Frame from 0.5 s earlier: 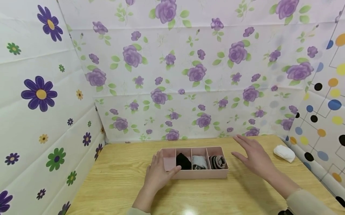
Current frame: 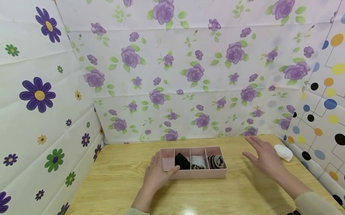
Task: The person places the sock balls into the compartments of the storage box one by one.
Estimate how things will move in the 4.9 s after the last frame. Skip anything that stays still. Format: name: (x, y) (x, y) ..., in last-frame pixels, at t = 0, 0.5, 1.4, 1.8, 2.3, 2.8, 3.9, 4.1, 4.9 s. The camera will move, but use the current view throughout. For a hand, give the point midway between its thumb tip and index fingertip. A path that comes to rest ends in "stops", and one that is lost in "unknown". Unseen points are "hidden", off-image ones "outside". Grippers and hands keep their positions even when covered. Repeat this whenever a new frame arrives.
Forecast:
white sock ball: (284, 153) (284, 153) (284, 153) (278, 150) (278, 151) (277, 151) (272, 153) (271, 153) (267, 154)
right hand: (240, 144) (251, 145) (267, 145) (270, 146) (271, 150) (272, 147) (264, 150) (264, 151) (260, 152)

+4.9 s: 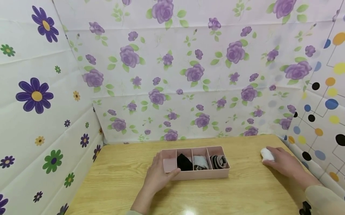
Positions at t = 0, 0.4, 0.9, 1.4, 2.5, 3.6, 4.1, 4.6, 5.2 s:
white sock ball: (268, 155) (267, 153) (253, 144) (233, 138) (199, 142) (176, 151) (173, 154) (172, 156) (170, 165)
right hand: (260, 152) (258, 150) (245, 142) (226, 137) (194, 141) (171, 150) (168, 153) (168, 153) (176, 152)

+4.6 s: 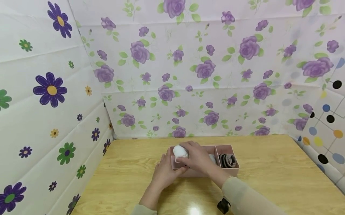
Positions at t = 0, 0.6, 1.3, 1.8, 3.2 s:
white sock ball: (180, 153) (178, 161) stops
right hand: (176, 150) (184, 149) (206, 153) (223, 152) (227, 163)

